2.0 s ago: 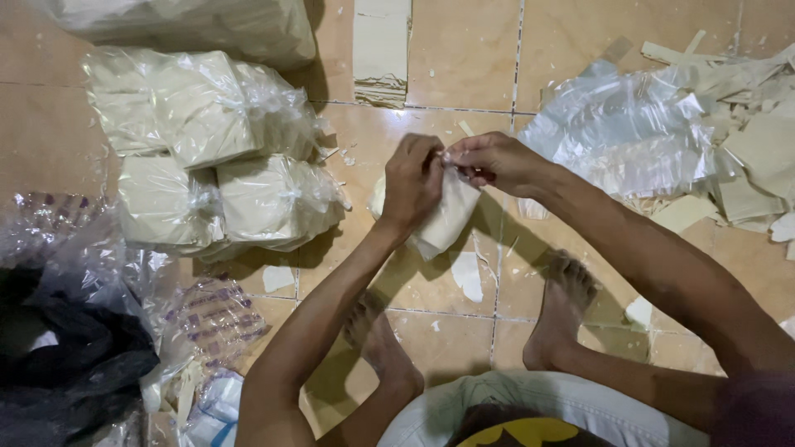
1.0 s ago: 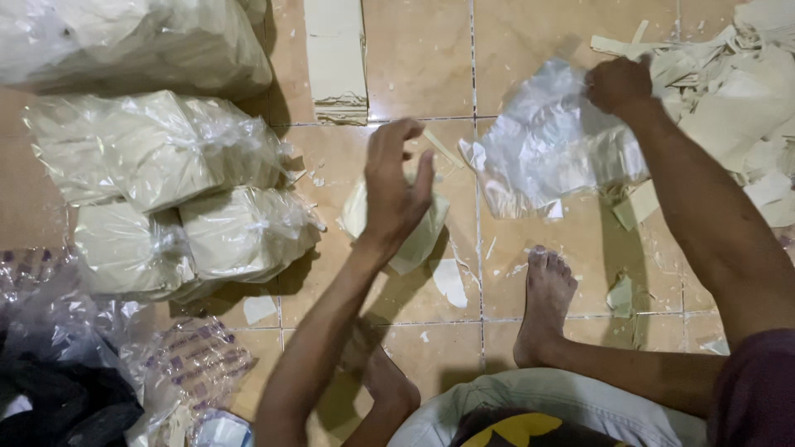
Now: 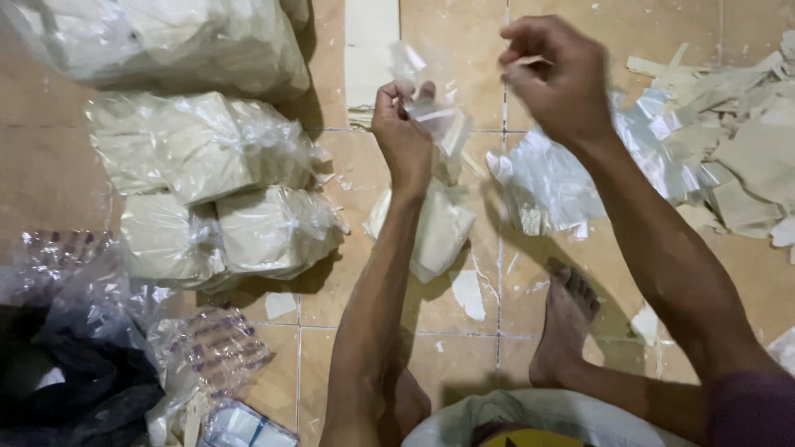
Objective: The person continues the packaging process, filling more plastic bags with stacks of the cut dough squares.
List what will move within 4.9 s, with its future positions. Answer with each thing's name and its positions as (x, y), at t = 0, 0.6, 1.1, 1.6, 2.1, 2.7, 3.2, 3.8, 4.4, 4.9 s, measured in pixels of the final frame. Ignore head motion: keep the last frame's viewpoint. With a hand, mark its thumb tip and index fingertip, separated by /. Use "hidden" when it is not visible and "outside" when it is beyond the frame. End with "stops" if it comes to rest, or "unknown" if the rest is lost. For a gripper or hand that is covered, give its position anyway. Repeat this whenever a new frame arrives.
clear plastic bag: (429, 106) (425, 128) (371, 96) (302, 85) (293, 98) (481, 103) (485, 113) (547, 111) (453, 227) (455, 224)
stack of dough squares: (370, 84) (370, 84) (370, 72) (370, 63) (357, 66) (538, 51) (478, 111) (528, 79) (436, 235) (446, 239)
left hand: (433, 92)/(418, 99) (370, 112)/(406, 100) (314, 101)/(328, 94) (243, 112)/(259, 80) (247, 135)/(255, 102) (450, 100)/outside (553, 186)/(592, 155) (551, 194)/(626, 176) (505, 119)/(509, 113) (451, 120)/(465, 100)
right hand: (508, 85)/(501, 57) (494, 128)/(463, 97) (409, 84)/(405, 83) (383, 72)/(393, 73) (343, 78)/(370, 47) (505, 94)/(562, 42) (504, 98)/(518, 62) (497, 136)/(511, 107) (483, 216)/(452, 211) (466, 186)/(471, 202)

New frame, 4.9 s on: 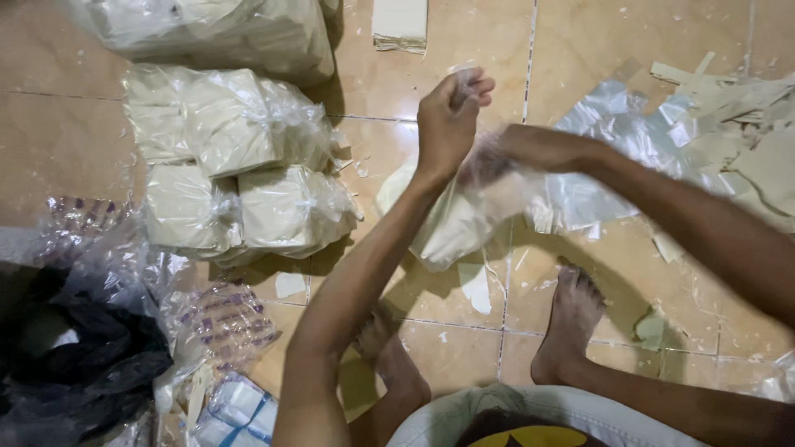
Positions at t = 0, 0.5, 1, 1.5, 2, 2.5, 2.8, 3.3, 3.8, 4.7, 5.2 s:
clear plastic bag: (470, 209) (469, 202) (444, 206) (441, 209) (443, 207) (439, 209) (441, 212) (434, 210) (440, 214) (452, 221) (454, 218)
stack of dough squares: (460, 223) (460, 222) (441, 217) (439, 222) (440, 218) (438, 220) (439, 222) (434, 218) (440, 222) (451, 229) (454, 226)
left hand: (472, 106)/(488, 88) (480, 127)/(474, 92) (465, 136)/(486, 114) (476, 155)/(489, 130) (460, 144)/(456, 121) (459, 147)/(456, 133) (480, 168)/(454, 160) (427, 161)/(416, 176) (446, 153)/(452, 155) (453, 170)/(442, 149) (461, 174)/(457, 161)
right hand: (482, 172)/(486, 189) (514, 127)/(511, 128) (467, 147)/(467, 137) (475, 154)/(473, 148) (474, 146)/(474, 139) (473, 151)/(469, 155) (484, 145)/(475, 145) (473, 182)/(469, 186) (466, 177)/(465, 157) (459, 172)/(456, 166) (468, 169)/(462, 167)

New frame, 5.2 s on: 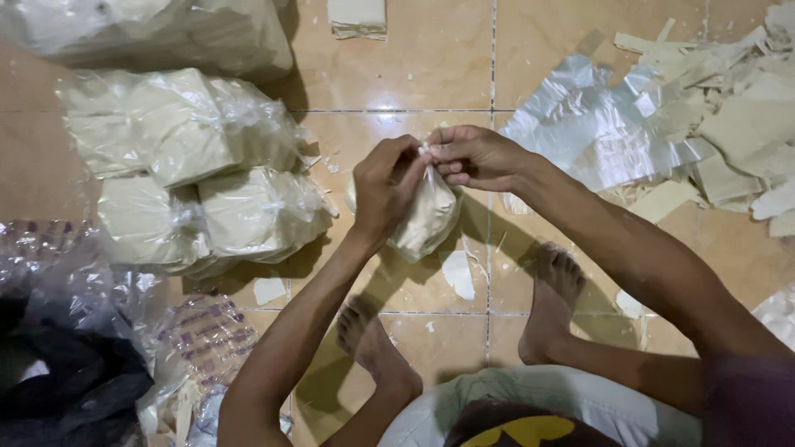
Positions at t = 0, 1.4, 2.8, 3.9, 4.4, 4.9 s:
clear plastic bag: (425, 211) (403, 202) stops
stack of dough squares: (425, 220) (401, 206) stops
clear plastic bag: hidden (576, 130) (554, 114) (606, 91) (547, 143) (547, 139)
left hand: (427, 165)/(421, 152) (498, 122)/(518, 126) (462, 148)/(567, 120) (556, 146)/(547, 142) (558, 134)/(556, 129) (566, 137)/(552, 131)
right hand: (434, 160)/(429, 158) (596, 105)/(586, 103) (612, 44)/(633, 73) (685, 4)/(690, 18) (617, 76)/(646, 24) (583, 133)/(584, 132)

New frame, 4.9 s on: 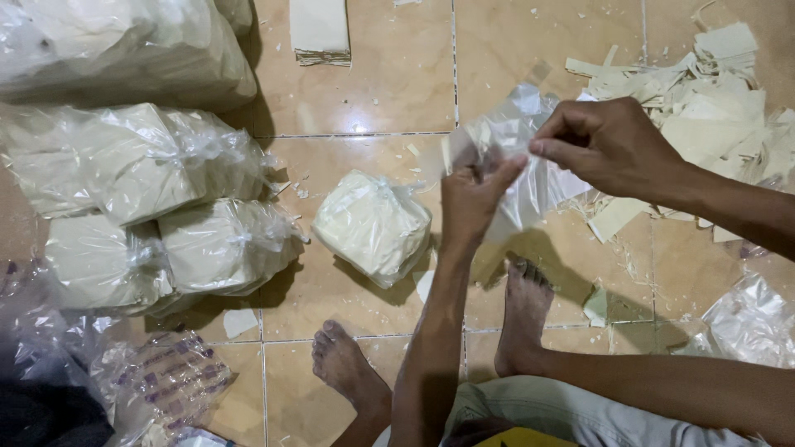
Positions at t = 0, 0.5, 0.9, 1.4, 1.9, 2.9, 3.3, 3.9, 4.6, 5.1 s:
clear plastic bag: (503, 168) (515, 154) (498, 160) (506, 163) (549, 106) (255, 81) (298, 95) (312, 97) (400, 11) (446, 84)
stack of dough squares: (320, 31) (320, 31) (320, 31) (320, 31) (320, 31) outside (380, 104) (392, 138) (397, 71) (426, 67)
left hand: (520, 167)/(508, 159) (510, 182)/(483, 154) (527, 157)/(518, 175) (454, 159)/(435, 169) (523, 142)/(534, 124) (223, 135)/(234, 104) (255, 127)/(271, 100) (260, 131)/(290, 89) (374, 100)/outside (482, 171)/(487, 133)
right hand: (536, 162)/(537, 161) (540, 153)/(545, 143) (525, 187)/(517, 150) (554, 143)/(564, 141) (538, 180)/(539, 161) (284, 51)/outside (379, 142)/(395, 81) (392, 148)/(398, 128) (398, 133)/(444, 59) (466, 91)/(457, 101)

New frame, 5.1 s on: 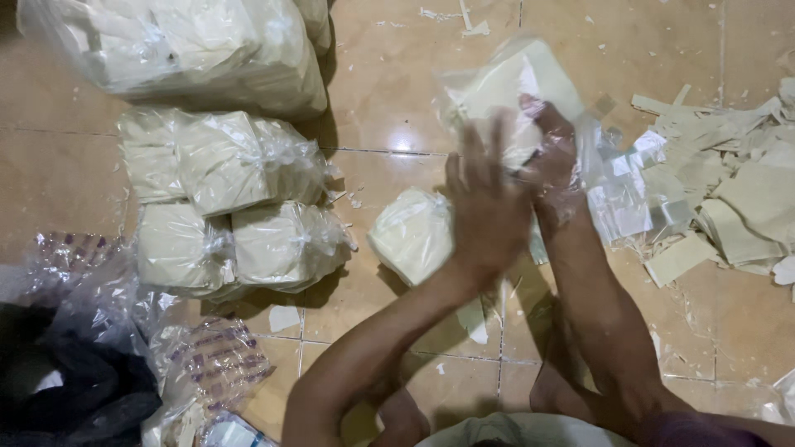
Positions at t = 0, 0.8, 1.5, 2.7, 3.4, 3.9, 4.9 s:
clear plastic bag: (519, 114) (473, 235) (443, 243) (473, 229) (436, 235) stops
stack of dough squares: (512, 99) (443, 214) (420, 258) (428, 269) (418, 270) stops
left hand: (546, 199)/(558, 163) (545, 106)/(540, 136) (445, 149)/(452, 149) (471, 160)/(468, 114) (461, 160)/(480, 126) (462, 173)/(466, 108) (457, 168)/(452, 172)
right hand: (537, 122)/(527, 130) (519, 212)/(497, 187) (445, 230)/(441, 211) (536, 208)/(558, 216) (470, 173)/(472, 170) (467, 175)/(465, 173) (483, 177)/(468, 174)

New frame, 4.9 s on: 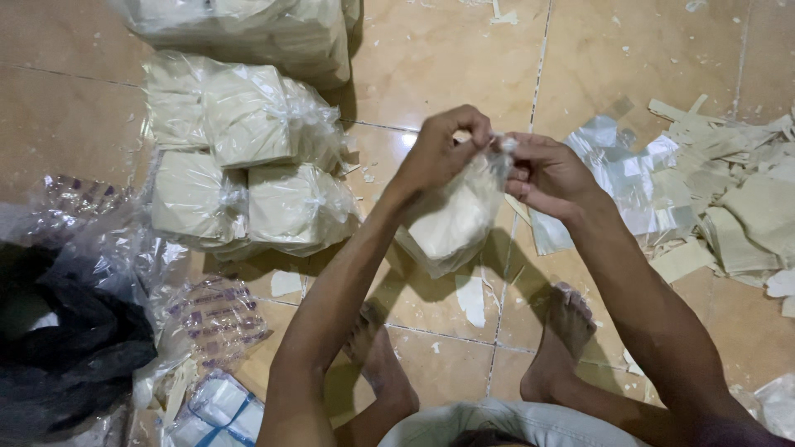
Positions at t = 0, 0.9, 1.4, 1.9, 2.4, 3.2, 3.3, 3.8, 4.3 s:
clear plastic bag: (457, 211) (448, 221) (445, 228) (453, 227) (451, 232) (459, 230) (459, 230) (458, 229) (450, 229)
left hand: (486, 143)/(482, 146) (466, 146)/(473, 165) (473, 173)/(486, 145) (468, 173)/(467, 152) (470, 171)/(477, 156) (468, 172)/(473, 146) (469, 171)/(471, 147) (467, 172)/(474, 161) (472, 177)/(469, 176)
right hand: (510, 155)/(495, 151) (495, 177)/(493, 178) (476, 183)/(472, 181) (479, 177)/(482, 173) (485, 175)/(481, 180) (483, 171)/(485, 165) (479, 173)/(482, 163) (484, 179)/(476, 181) (485, 179)/(484, 179)

